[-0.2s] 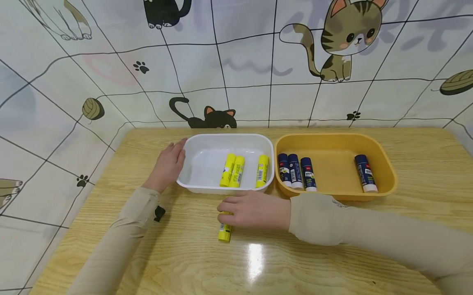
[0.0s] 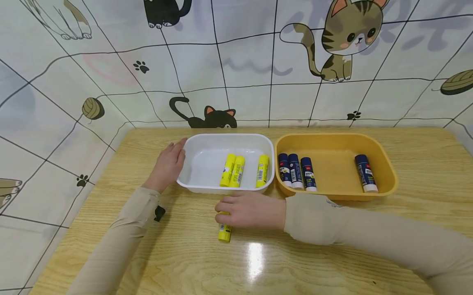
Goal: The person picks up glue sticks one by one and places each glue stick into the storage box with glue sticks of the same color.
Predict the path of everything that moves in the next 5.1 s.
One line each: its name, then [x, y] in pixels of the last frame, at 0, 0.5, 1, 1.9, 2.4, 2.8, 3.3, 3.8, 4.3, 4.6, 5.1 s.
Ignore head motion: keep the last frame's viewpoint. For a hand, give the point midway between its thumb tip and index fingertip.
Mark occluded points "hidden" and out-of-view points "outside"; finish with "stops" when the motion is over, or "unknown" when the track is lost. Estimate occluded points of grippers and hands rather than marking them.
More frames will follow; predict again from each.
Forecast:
yellow glue stick: [228, 219] [227, 218] [225, 218] [222, 219] [221, 213] [231, 195] [245, 174] [251, 162] [249, 169] [251, 172] [252, 173]
right hand: [228, 220] [226, 222] [224, 222] [223, 222] [223, 215] [234, 196] [251, 176] [254, 162] [253, 172] [254, 178] [254, 178]

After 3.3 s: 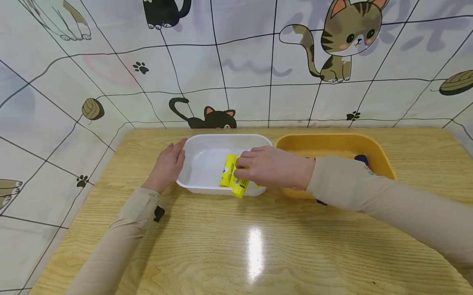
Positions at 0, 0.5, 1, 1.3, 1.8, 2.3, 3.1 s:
yellow glue stick: [245, 175] [250, 163] [249, 169] [251, 172] stops
right hand: [250, 177] [253, 163] [252, 172] [254, 178] [254, 179] [251, 176] [285, 179]

